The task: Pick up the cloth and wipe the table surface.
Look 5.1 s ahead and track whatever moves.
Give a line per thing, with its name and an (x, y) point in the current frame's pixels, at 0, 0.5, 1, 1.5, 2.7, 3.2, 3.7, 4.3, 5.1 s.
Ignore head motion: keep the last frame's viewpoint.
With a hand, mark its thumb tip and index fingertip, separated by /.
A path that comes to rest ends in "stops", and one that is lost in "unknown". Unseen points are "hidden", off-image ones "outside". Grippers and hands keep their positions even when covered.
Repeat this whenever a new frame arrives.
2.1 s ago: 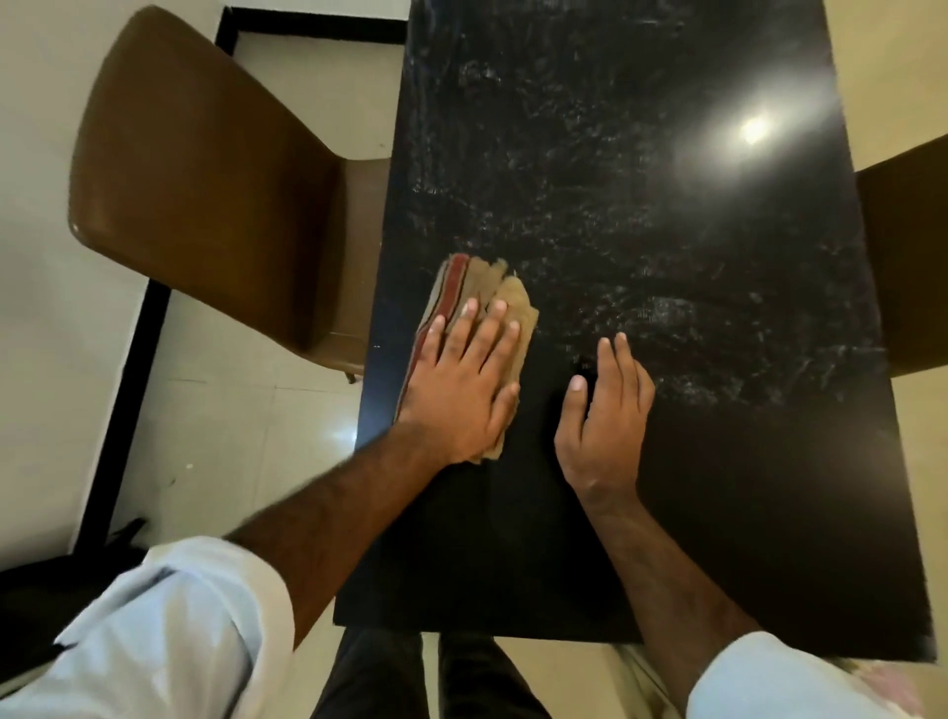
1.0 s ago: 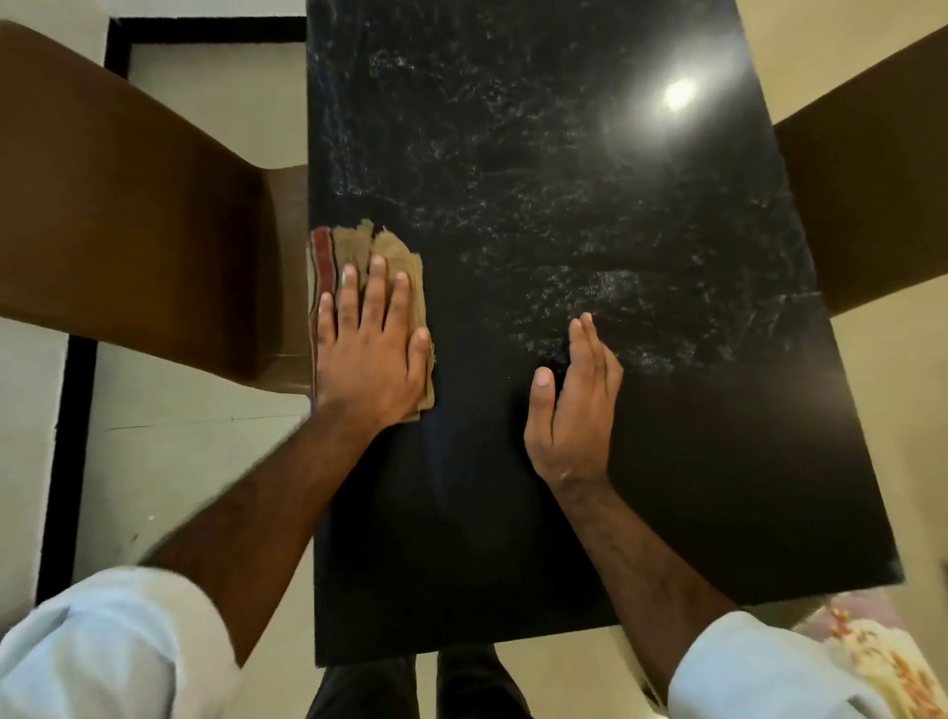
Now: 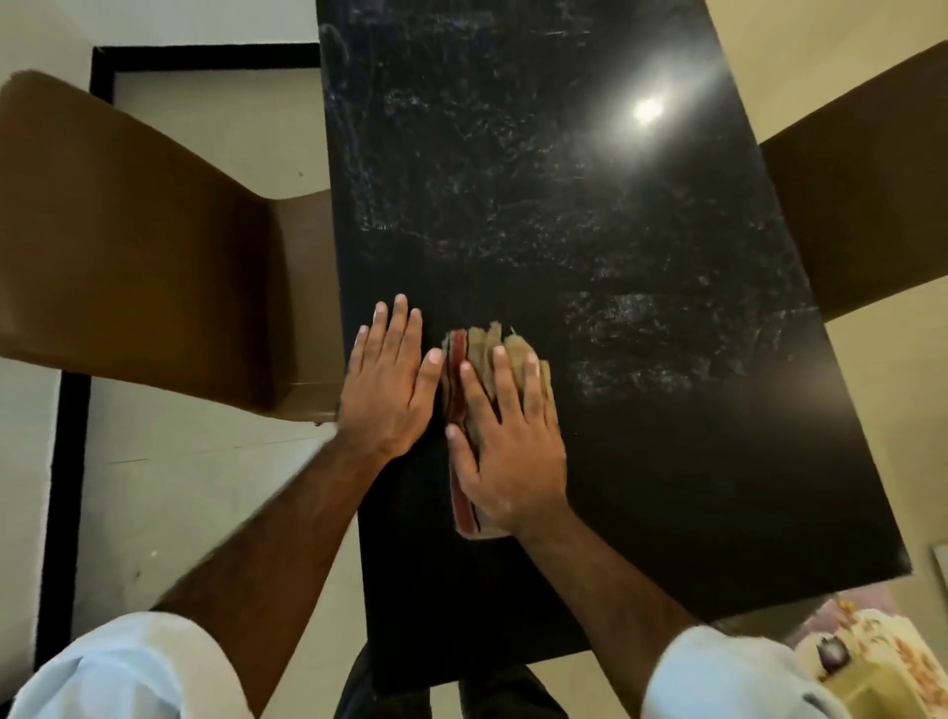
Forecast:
tan cloth with red stripe: (499, 430) (588, 372) (678, 341) (769, 335) (833, 347) (711, 395) (552, 319) (451, 287) (374, 291)
left hand: (436, 348)/(412, 306) (524, 364)/(494, 314) (610, 353)/(566, 310) (609, 353)/(564, 308) (606, 349)/(573, 302) (601, 351)/(565, 301) (449, 348)/(413, 296) (390, 348)/(362, 294) (300, 308)/(294, 273)
right hand: (452, 427)/(476, 359) (550, 363)/(569, 304) (640, 332)/(657, 280) (737, 317)/(760, 272) (798, 328)/(822, 282) (672, 394)/(680, 330) (511, 314)/(524, 256) (405, 278)/(426, 224) (323, 280)/(352, 223)

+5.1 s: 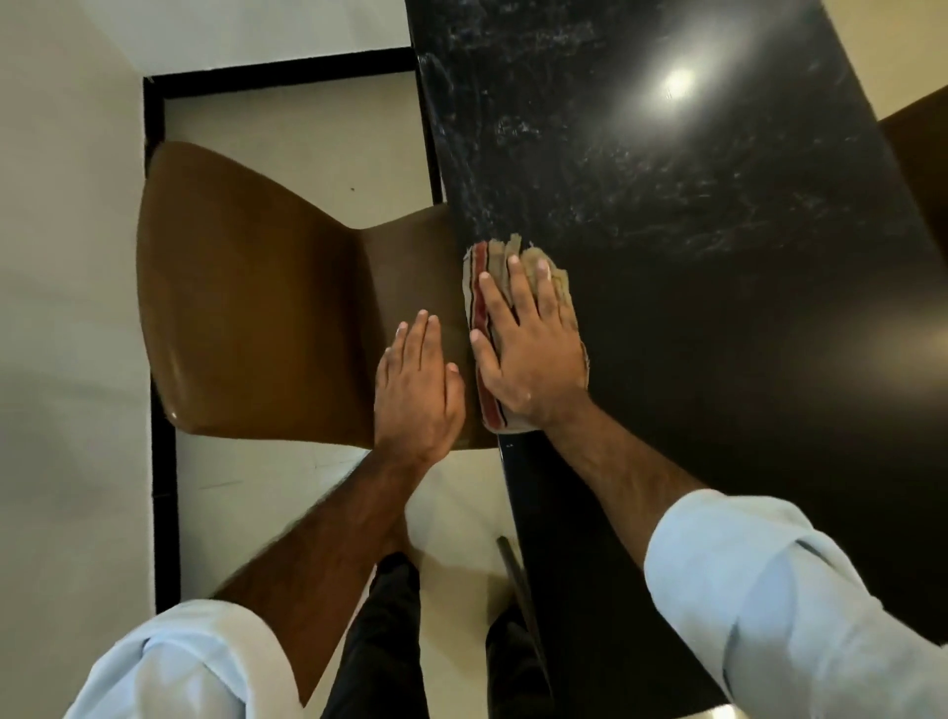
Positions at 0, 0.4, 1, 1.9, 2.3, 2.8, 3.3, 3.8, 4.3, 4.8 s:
tan cloth with red stripe: (523, 335) (482, 405) (228, 282) outside outside outside (521, 68) (510, 102) (511, 130) (538, 136)
left hand: (454, 359)/(433, 319) (460, 359)/(456, 298) (178, 256)/(130, 239) outside outside outside (552, 31)/(610, 22) (538, 55)/(586, 46) (545, 74)/(597, 59) (546, 69)/(598, 54)
right hand: (473, 328)/(495, 267) (487, 371)/(479, 346) (283, 323)/(317, 276) (226, 1)/(256, 7) outside (426, 5)/(444, 11) (490, 99)/(497, 114) (522, 71)/(570, 83) (530, 101)/(577, 120) (557, 107)/(605, 126)

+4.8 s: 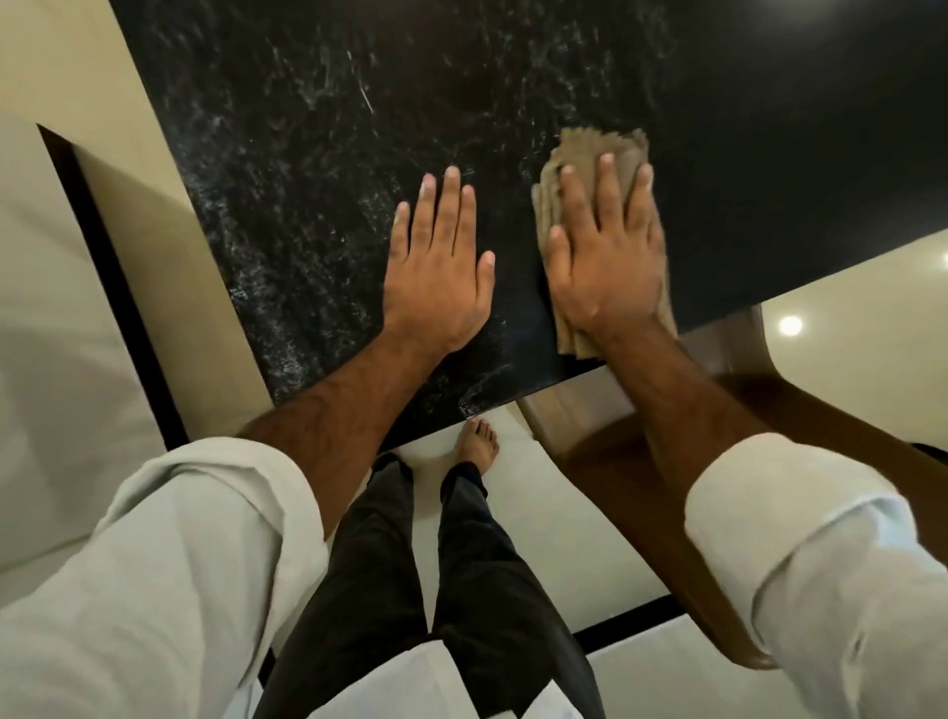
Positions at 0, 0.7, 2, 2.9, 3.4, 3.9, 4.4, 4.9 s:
tan cloth with red stripe: (601, 245) (604, 274) (584, 113) (648, 46) (596, 14) outside outside outside
left hand: (486, 249)/(456, 180) (485, 250)/(459, 180) (466, 127)/(435, 62) (486, 96)/(457, 30) (461, 6)/outside (459, 11)/outside (458, 11)/outside outside
right hand: (557, 226)/(581, 160) (560, 260)/(579, 195) (540, 86)/(568, 23) (611, 16)/outside outside outside outside outside

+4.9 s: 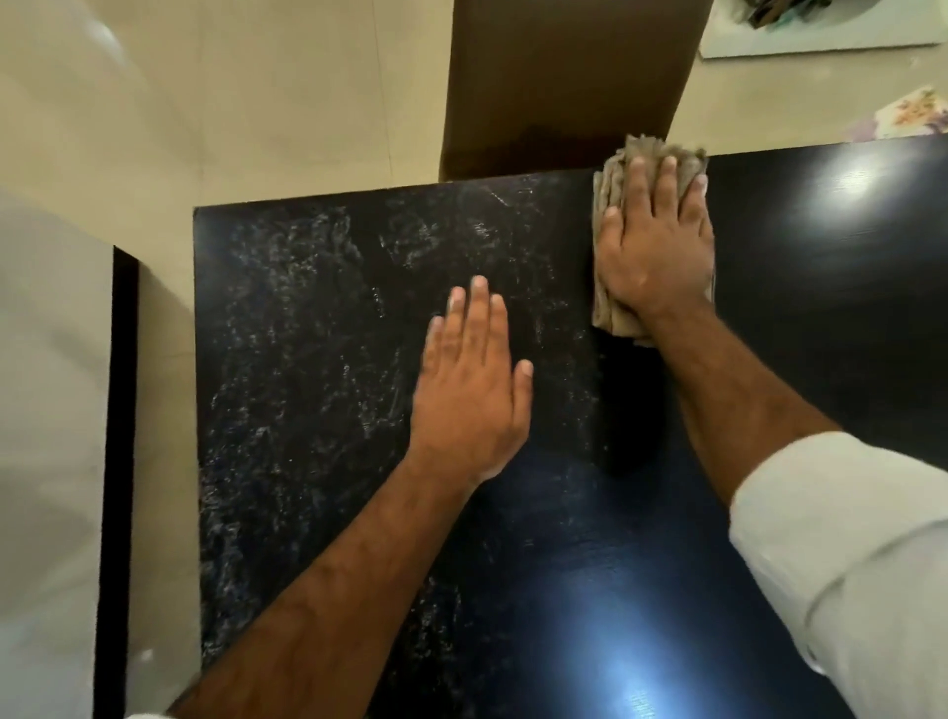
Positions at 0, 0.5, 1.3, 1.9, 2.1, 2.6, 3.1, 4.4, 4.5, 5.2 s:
tan cloth with red stripe: (652, 242) (627, 287) (566, 243) (538, 262) (535, 315) (538, 510) (520, 535) outside outside outside
left hand: (520, 360)/(487, 296) (442, 355)/(407, 292) (441, 356)/(406, 293) (439, 356)/(407, 292) (437, 356)/(407, 293) (424, 429)/(400, 357) (373, 567)/(353, 479) (278, 706)/(274, 603) (258, 712)/(261, 605) outside
right hand: (609, 204)/(645, 155) (585, 253)/(618, 201) (515, 211)/(543, 155) (489, 234)/(511, 176) (486, 299)/(497, 235) (491, 487)/(509, 413) (470, 506)/(502, 435) outside outside outside/(532, 697)

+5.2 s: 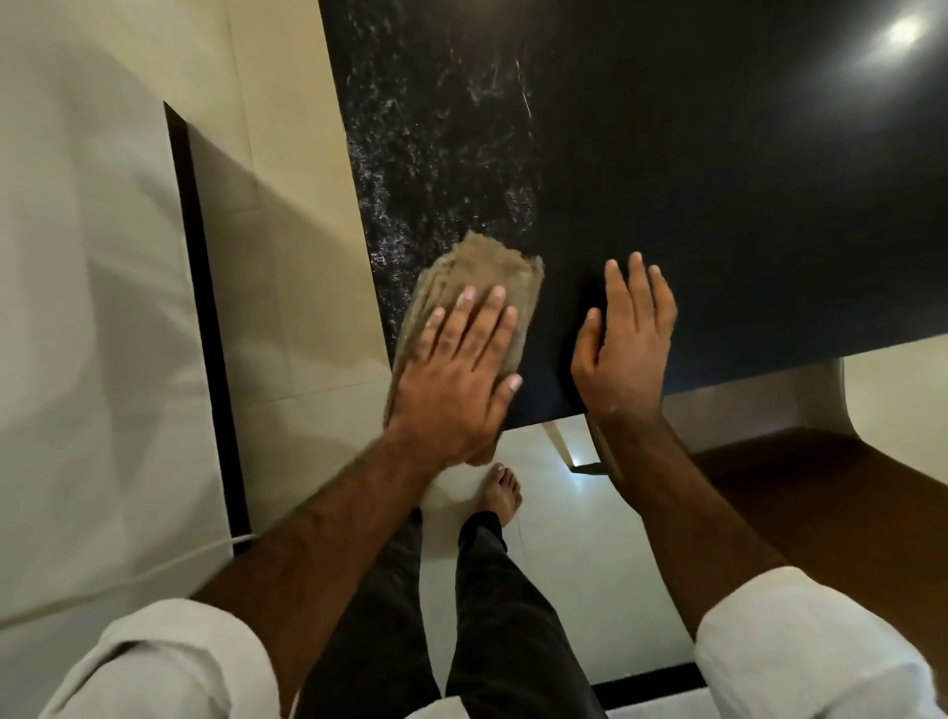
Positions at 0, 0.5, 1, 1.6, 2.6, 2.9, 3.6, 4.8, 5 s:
tan cloth with red stripe: (464, 345) (503, 292) (391, 160) (385, 118) (423, 61) (398, 100) (432, 61) outside outside
left hand: (516, 371)/(503, 299) (558, 312)/(543, 242) (439, 163)/(417, 103) (432, 120)/(421, 59) (413, 35)/outside outside outside outside outside
right hand: (602, 306)/(625, 262) (612, 301)/(643, 262) (605, 300)/(640, 261) (601, 301)/(646, 261) (430, 23)/(468, 9) (353, 88)/(393, 31) (395, 56)/outside outside outside

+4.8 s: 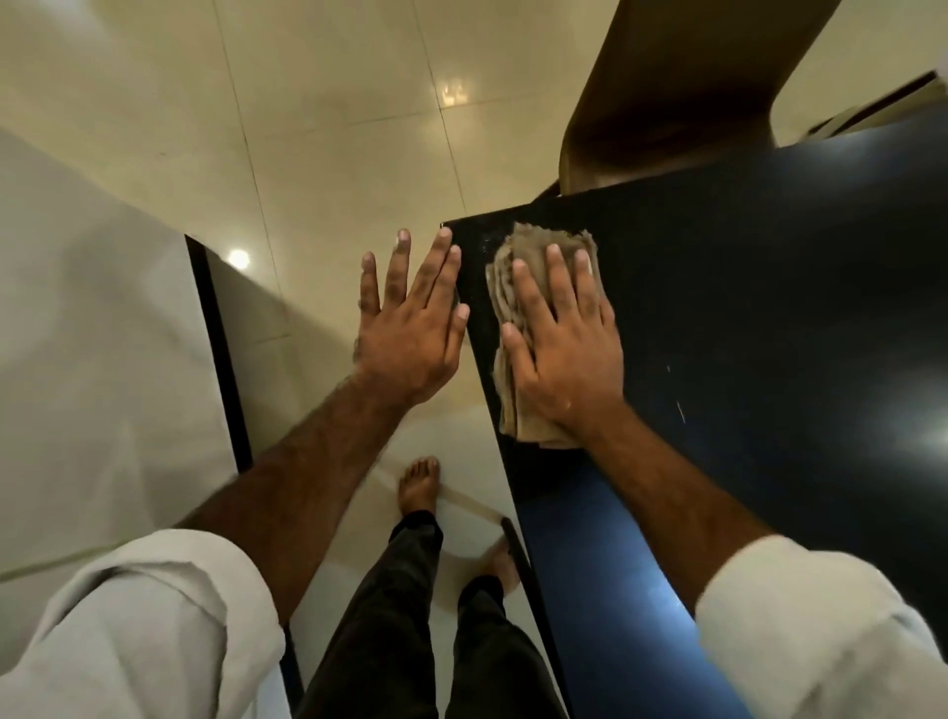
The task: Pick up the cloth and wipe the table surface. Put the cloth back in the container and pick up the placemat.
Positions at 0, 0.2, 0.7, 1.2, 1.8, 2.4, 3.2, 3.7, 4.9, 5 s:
tan cloth with red stripe: (550, 335) (585, 288) (543, 412) (521, 370) (638, 704) (723, 514) (819, 329) (882, 593) hidden hidden
left hand: (461, 305)/(446, 243) (457, 300)/(447, 241) (435, 295)/(416, 230) (462, 315)/(451, 257) (615, 476)/(590, 402) (632, 515)/(613, 448) (608, 417)/(574, 356) (749, 582)/(721, 511) unknown
right hand: (507, 325)/(529, 255) (541, 261)/(577, 202) (507, 403)/(522, 335) (477, 364)/(504, 296) (596, 686)/(633, 623) (695, 493)/(734, 441) (805, 292)/(850, 255) (874, 561)/(927, 530) unknown

